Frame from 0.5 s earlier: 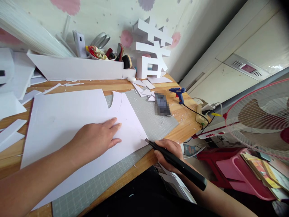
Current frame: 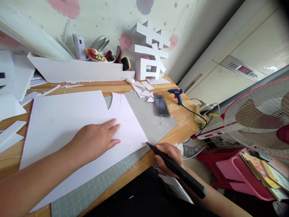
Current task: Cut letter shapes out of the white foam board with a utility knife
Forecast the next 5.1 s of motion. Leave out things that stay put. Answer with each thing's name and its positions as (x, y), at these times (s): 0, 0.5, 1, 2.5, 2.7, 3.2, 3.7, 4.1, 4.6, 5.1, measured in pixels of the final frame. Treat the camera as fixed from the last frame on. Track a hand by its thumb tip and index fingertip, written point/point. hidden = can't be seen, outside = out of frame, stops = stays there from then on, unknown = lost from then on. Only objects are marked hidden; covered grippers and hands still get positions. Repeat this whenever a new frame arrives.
black utility knife: (177, 169) (168, 125) (139, 109) (140, 113) (140, 113) (146, 117) (149, 123) (150, 125) (151, 125) (159, 135)
right hand: (157, 157)/(155, 148) (149, 126)/(148, 119) (123, 112)/(124, 109) (124, 115)/(124, 113) (125, 116)/(125, 113) (131, 119)/(130, 117) (135, 123)/(134, 121) (136, 124)/(135, 122) (136, 124)/(135, 122) (143, 132)/(142, 129)

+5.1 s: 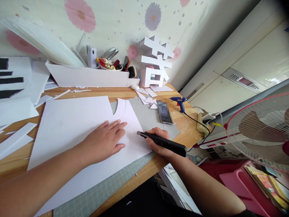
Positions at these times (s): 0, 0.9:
black utility knife: (163, 142) (169, 157)
right hand: (147, 139)/(146, 136) (153, 150)/(152, 148)

